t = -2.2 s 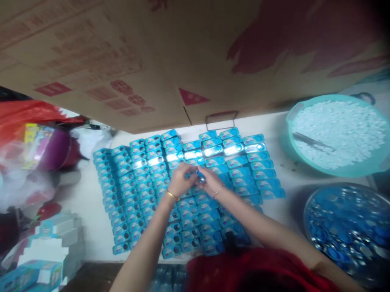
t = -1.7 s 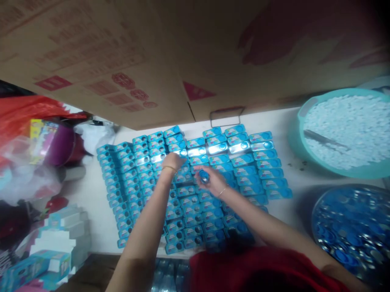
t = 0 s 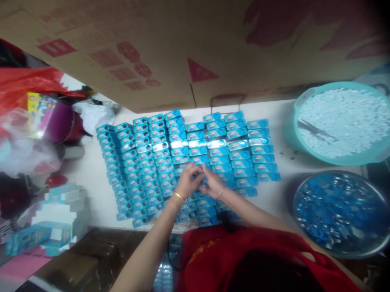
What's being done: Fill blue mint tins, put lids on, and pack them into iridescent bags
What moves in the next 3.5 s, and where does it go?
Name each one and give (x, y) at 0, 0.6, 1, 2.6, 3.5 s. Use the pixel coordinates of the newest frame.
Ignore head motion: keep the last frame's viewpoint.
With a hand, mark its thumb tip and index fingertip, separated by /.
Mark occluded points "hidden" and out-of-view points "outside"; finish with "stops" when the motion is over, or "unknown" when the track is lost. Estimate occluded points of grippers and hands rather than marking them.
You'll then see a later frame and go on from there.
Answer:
handful of small blue tins: (204, 182) (203, 175) (207, 183) (209, 209) (210, 207)
left hand: (203, 175)/(203, 176) (186, 157)/(181, 160) (199, 175)/(201, 171) (205, 199)/(202, 200) (191, 178)/(185, 180)
right hand: (202, 163)/(195, 169) (200, 161)/(193, 168) (204, 166)/(196, 168) (203, 191)/(204, 214) (202, 188)/(200, 205)

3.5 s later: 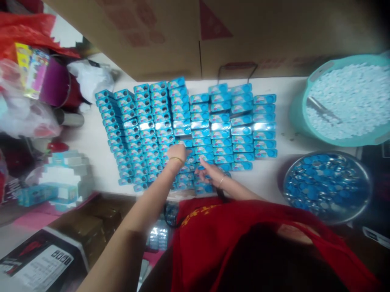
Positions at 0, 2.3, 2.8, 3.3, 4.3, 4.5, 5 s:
handful of small blue tins: hidden hidden (327, 187) (354, 188) (202, 198) (202, 201) (203, 203)
right hand: (201, 157)/(197, 173) (291, 177)/(306, 177) (337, 182)/(332, 182) (364, 181)/(354, 187) (198, 193)/(202, 192) (198, 196)/(200, 193) (197, 200)/(197, 199)

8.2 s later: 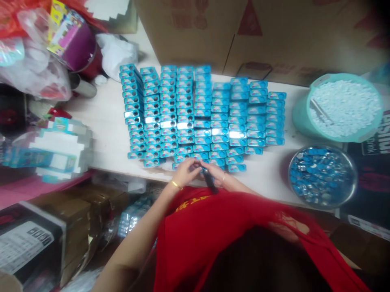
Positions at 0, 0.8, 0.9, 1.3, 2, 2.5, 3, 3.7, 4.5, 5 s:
handful of small blue tins: (205, 171) (198, 171) (198, 173) (198, 169) (201, 163) (202, 157) (199, 152) (210, 144) (204, 143) (205, 142)
left hand: (199, 168)/(199, 166) (187, 157)/(183, 158) (188, 156)/(183, 158) (194, 162)/(194, 159) (187, 149)/(185, 148) (192, 148)/(188, 150) (196, 148)/(194, 147) (194, 137)/(192, 136) (189, 132)/(184, 133) (201, 139)/(201, 136)
right hand: (198, 159)/(195, 168) (193, 165)/(193, 173) (191, 168)/(192, 175) (191, 172)/(194, 176) (196, 158)/(196, 162) (195, 159)/(201, 161) (190, 155)/(194, 156) (209, 129)/(202, 139) (202, 134)/(197, 138) (202, 130)/(201, 143)

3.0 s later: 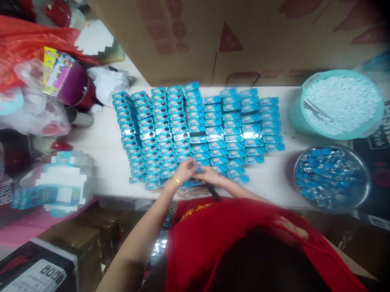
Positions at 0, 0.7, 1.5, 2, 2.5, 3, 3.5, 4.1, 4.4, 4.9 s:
handful of small blue tins: (199, 171) (210, 162) (204, 162) (204, 161) (203, 158) (202, 156) (202, 151) (199, 147) (197, 143) (194, 137)
left hand: (196, 167)/(194, 166) (193, 155)/(191, 154) (188, 149)/(183, 151) (200, 158)/(199, 155) (186, 143)/(181, 145) (198, 151)/(199, 149) (186, 135)/(180, 136) (197, 146)/(198, 145) (184, 129)/(186, 130) (183, 128)/(169, 113)
right hand: (191, 176)/(195, 176) (206, 147)/(201, 157) (200, 153)/(195, 157) (199, 149)/(200, 162) (198, 146)/(194, 151) (202, 137)/(196, 150) (207, 134)/(196, 142) (200, 140)/(201, 136) (196, 134)/(192, 132) (190, 138)/(182, 129)

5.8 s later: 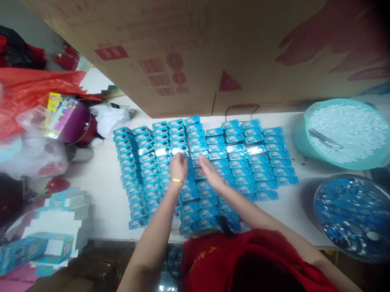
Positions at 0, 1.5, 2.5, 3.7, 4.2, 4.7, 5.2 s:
handful of small blue tins: hidden (369, 208) (206, 166) (220, 163) (203, 164) (200, 163) (197, 159)
right hand: (201, 158)/(196, 155) (376, 198)/(363, 203) (207, 153)/(206, 160) (220, 150)/(215, 158) (201, 154)/(200, 164) (196, 154)/(196, 163) (193, 146)/(192, 156)

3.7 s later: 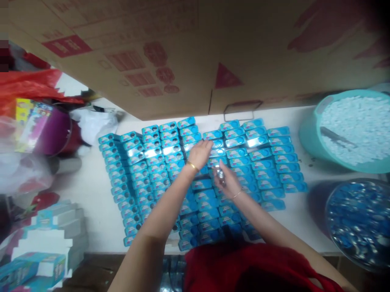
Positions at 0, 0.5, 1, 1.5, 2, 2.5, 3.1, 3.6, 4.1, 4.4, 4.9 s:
handful of small blue tins: (221, 174) (201, 178) (198, 176) (194, 171) (197, 168) (193, 168) (193, 165) (194, 161) (192, 163) (192, 160) (193, 155)
left hand: (210, 150)/(212, 147) (179, 159)/(179, 156) (181, 156)/(163, 136) (189, 164)/(190, 162) (172, 150)/(171, 142) (178, 149)/(158, 131) (178, 147)/(161, 128) (175, 144)/(176, 147) (176, 143)/(170, 140) (191, 154)/(191, 154) (172, 134)/(168, 136)
right hand: (220, 160)/(214, 168) (199, 167)/(198, 176) (193, 166)/(194, 176) (189, 158)/(189, 168) (191, 157)/(192, 163) (189, 155)/(187, 163) (188, 154)/(190, 160) (189, 150)/(189, 154) (188, 150)/(184, 150) (188, 146)/(187, 143) (188, 143)/(187, 145)

